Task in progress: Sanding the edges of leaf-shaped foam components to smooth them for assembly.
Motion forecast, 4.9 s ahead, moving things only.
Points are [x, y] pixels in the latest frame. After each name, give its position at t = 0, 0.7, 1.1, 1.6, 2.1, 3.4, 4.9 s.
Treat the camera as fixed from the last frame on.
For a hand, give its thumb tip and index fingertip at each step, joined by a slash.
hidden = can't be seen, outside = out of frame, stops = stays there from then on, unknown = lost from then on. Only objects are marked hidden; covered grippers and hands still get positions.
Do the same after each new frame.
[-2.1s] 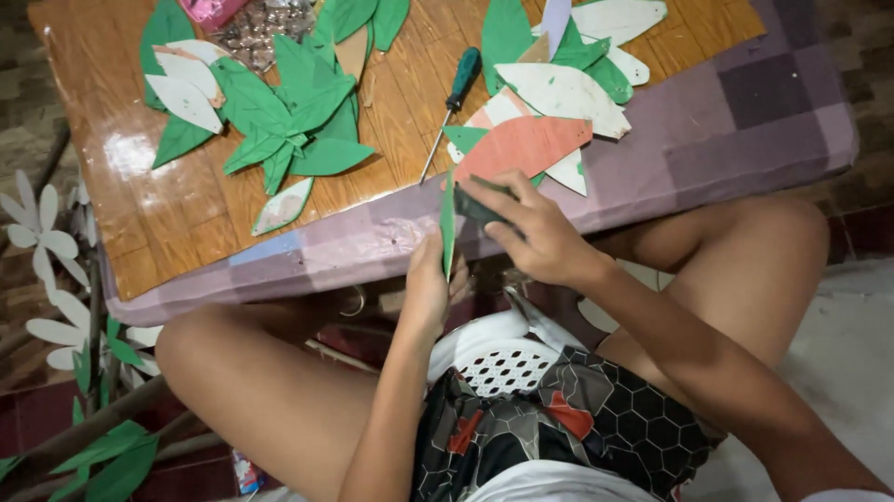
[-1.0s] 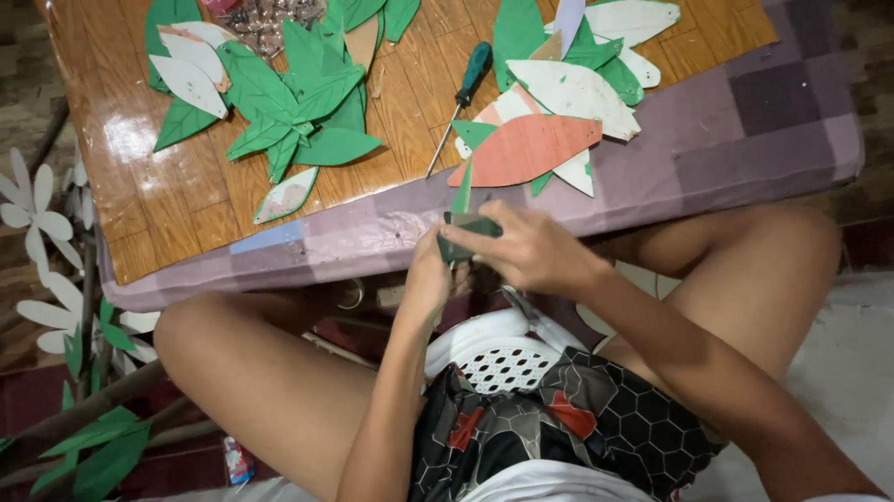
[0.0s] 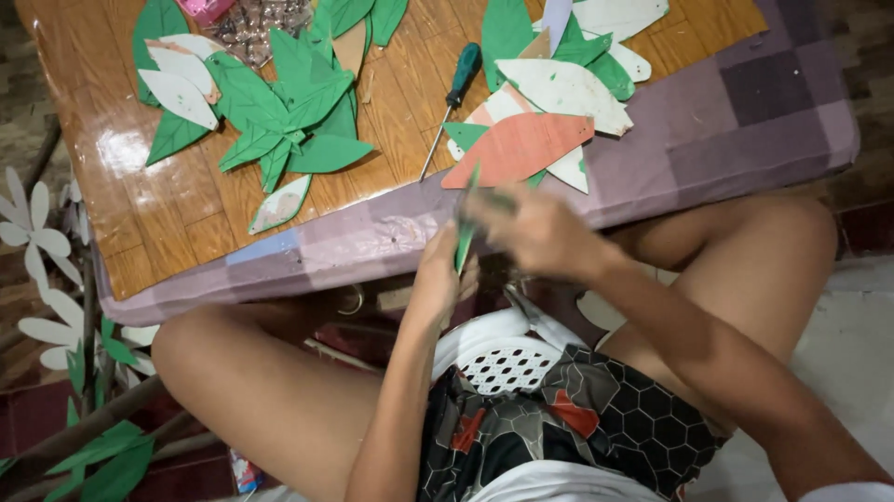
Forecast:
dark sandpaper piece: [483, 209] [479, 190] [472, 209] [452, 266] [464, 265] [486, 192] [467, 248]
green foam leaf with white back: [465, 237] [460, 243] [459, 242] [445, 208] [420, 211] [464, 225] [467, 207]
left hand: [457, 220]/[469, 245] [454, 215]/[467, 236] [458, 213]/[468, 235] [439, 211]/[462, 221] [418, 209]/[438, 222] [451, 226]/[467, 214] [462, 223]/[469, 230]
right hand: [490, 228]/[465, 200] [486, 214]/[457, 187] [476, 238]/[450, 212] [462, 286]/[438, 273] [466, 288]/[444, 263] [483, 219]/[463, 191] [475, 269]/[449, 253]

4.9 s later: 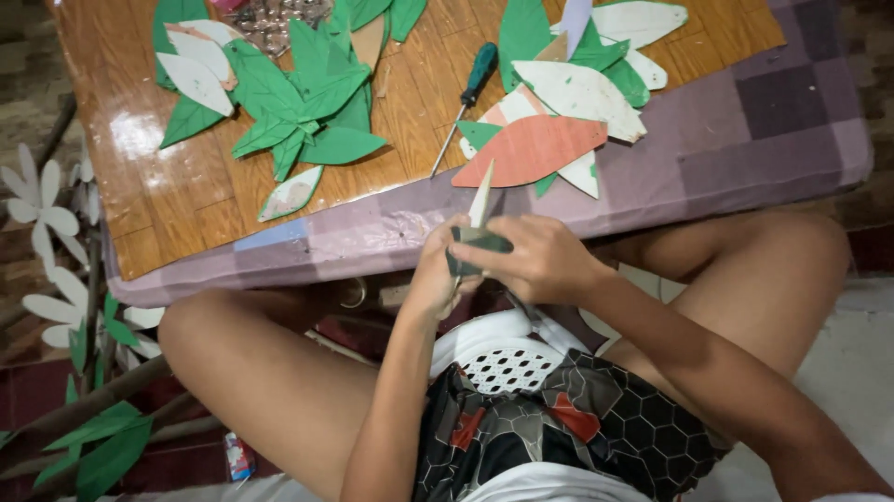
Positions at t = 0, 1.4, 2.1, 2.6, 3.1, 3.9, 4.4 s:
dark sandpaper piece: [475, 248] [457, 278] [451, 278] [525, 165] [560, 142] [620, 113] [528, 169]
green foam leaf with white back: [479, 206] [459, 219] [439, 222] [492, 144] [526, 171] [511, 114] [511, 114]
green foam leaf with white back and hole: [344, 145] [344, 145] [344, 145] [344, 145] [344, 145] [364, 143] [408, 229]
left hand: [471, 223]/[477, 231] [461, 218]/[465, 242] [440, 214]/[454, 233] [495, 132]/[499, 144] [500, 190]/[490, 166] [356, 161]/[355, 124] [414, 182]/[387, 196]
right hand: [482, 269]/[457, 253] [465, 298]/[440, 285] [454, 299]/[432, 286] [526, 189]/[523, 146] [553, 161]/[557, 115] [611, 125]/[619, 80] [516, 185]/[508, 147]

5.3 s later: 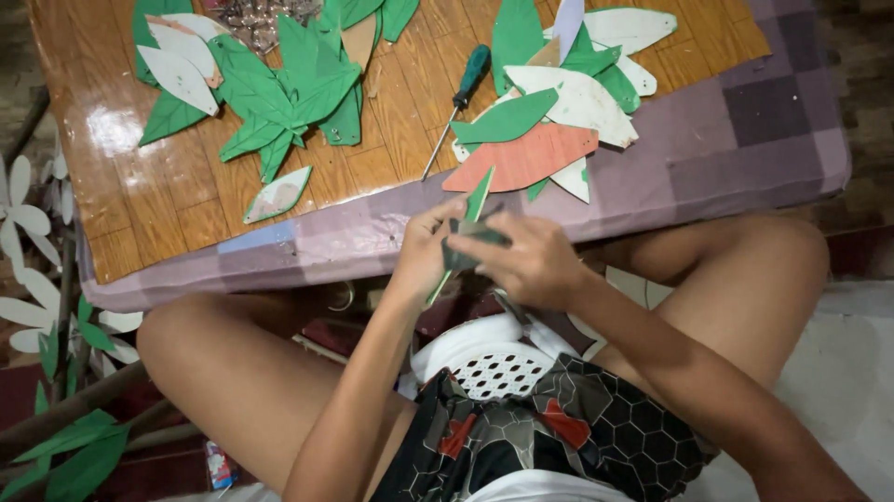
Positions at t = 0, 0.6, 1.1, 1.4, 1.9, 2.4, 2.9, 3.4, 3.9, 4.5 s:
dark sandpaper piece: [472, 244] [518, 187] [455, 223] [437, 275] [460, 199] [435, 264] [451, 225] [445, 260] [524, 149] [484, 178]
green foam leaf with white back and hole: [474, 209] [469, 237] [444, 245] [439, 216] [443, 236] [435, 201] [443, 234] [444, 203] [436, 224] [456, 250]
left hand: [463, 198]/[478, 200] [468, 207]/[487, 196] [444, 193]/[462, 203] [439, 197]/[450, 199] [439, 189]/[449, 193] [439, 180]/[450, 180] [440, 194]/[449, 194] [436, 189]/[445, 192] [423, 184]/[448, 190] [467, 209]/[472, 193]
right hand: [474, 266]/[455, 245] [521, 202]/[505, 165] [458, 241]/[438, 218] [445, 293]/[422, 276] [465, 221]/[445, 196] [443, 261]/[410, 275] [447, 243]/[427, 224] [442, 275]/[423, 264] [534, 163]/[518, 131] [492, 201]/[473, 171]

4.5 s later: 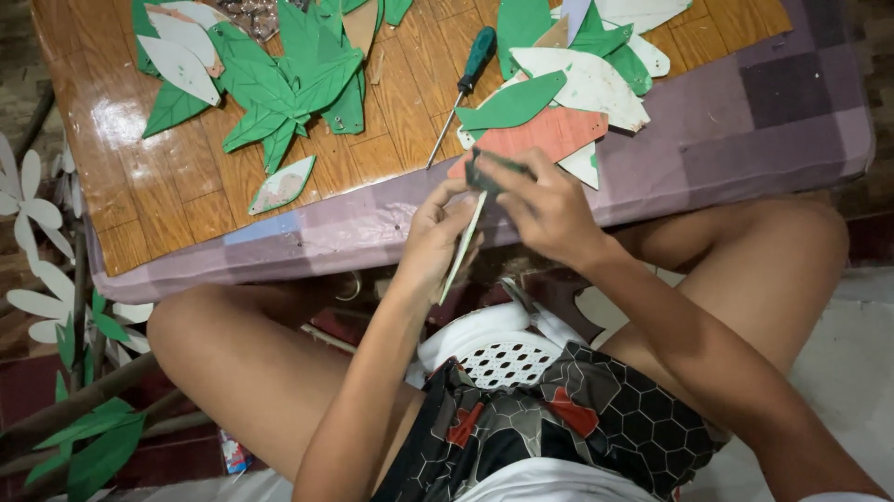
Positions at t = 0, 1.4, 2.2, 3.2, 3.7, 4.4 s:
dark sandpaper piece: [492, 172] [485, 204] [480, 219] [471, 223] [559, 144] [515, 142]
green foam leaf with white back and hole: [464, 245] [467, 254] [463, 248] [453, 238] [430, 231] [431, 259]
left hand: [475, 203]/[480, 187] [474, 201]/[488, 204] [450, 185]/[466, 197] [437, 185]/[453, 190] [419, 190]/[433, 185] [422, 204]/[428, 222]
right hand: [500, 195]/[481, 164] [493, 234]/[472, 202] [482, 241]/[465, 214] [476, 246]/[460, 224] [565, 164]/[555, 113] [522, 159]/[506, 116]

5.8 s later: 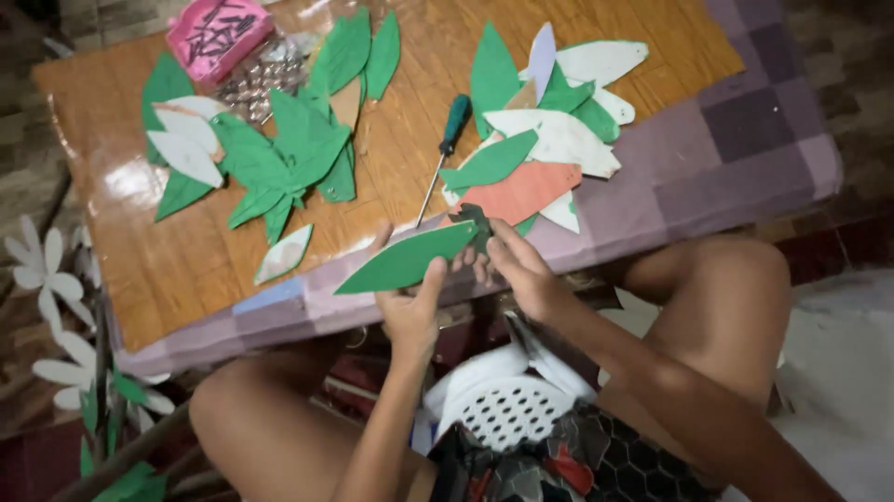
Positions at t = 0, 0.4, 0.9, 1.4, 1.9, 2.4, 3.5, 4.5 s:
dark sandpaper piece: [474, 223] [473, 222] [465, 223] [470, 227] [470, 227] [472, 223] [552, 173] [468, 218]
green foam leaf with white back and hole: [407, 259] [410, 251] [413, 257] [409, 248] [409, 249] [415, 246] [468, 173] [468, 173]
small green foam leaf: [320, 156] [320, 156] [320, 156] [320, 156] [320, 156] [320, 156] [320, 156] [454, 262]
left hand: [443, 260]/[383, 226] [448, 248]/[440, 240] [448, 257]/[434, 240] [445, 252]/[436, 240] [440, 249]/[438, 238] [448, 250]/[443, 242] [489, 220]/[467, 225] [464, 269]/[459, 256]
right hand: [489, 239]/[468, 217] [490, 235]/[463, 218] [482, 233]/[461, 243] [481, 238]/[461, 250] [488, 235]/[467, 251] [488, 232]/[466, 245] [571, 180]/[540, 183] [478, 235]/[455, 202]

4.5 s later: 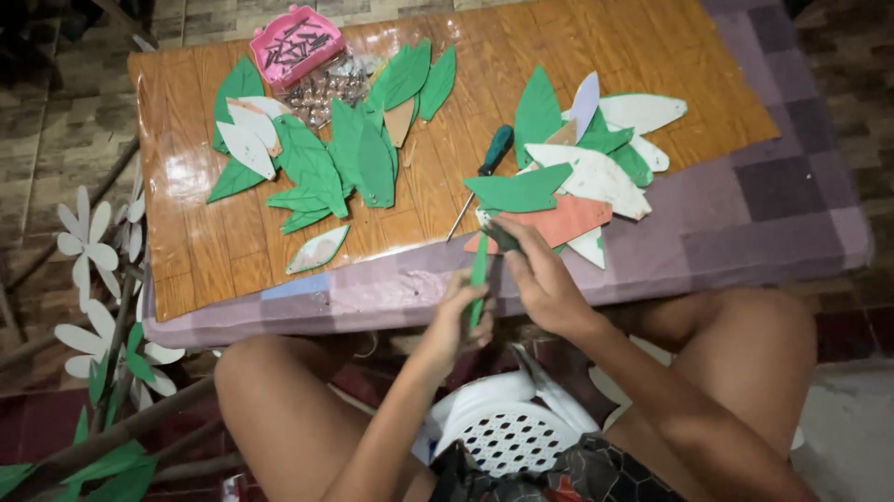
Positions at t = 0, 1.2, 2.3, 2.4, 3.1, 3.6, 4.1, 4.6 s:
dark sandpaper piece: [501, 234] [487, 253] [468, 285] [484, 261] [503, 255] [511, 256] [520, 235] [480, 254]
small green foam leaf: [478, 279] [465, 277] [468, 252] [461, 283] [481, 282] [467, 274] [468, 272] [454, 297]
left hand: [488, 286]/[484, 274] [468, 266]/[483, 292] [461, 266]/[477, 288] [461, 264]/[477, 290] [475, 277]/[485, 303] [460, 264]/[464, 296] [462, 266]/[470, 289] [464, 260]/[463, 292]
right hand: [509, 251]/[491, 218] [491, 270]/[475, 235] [473, 302]/[459, 276] [485, 280]/[466, 257] [511, 272]/[495, 234] [519, 265]/[502, 233] [529, 246]/[508, 212] [480, 273]/[462, 239]

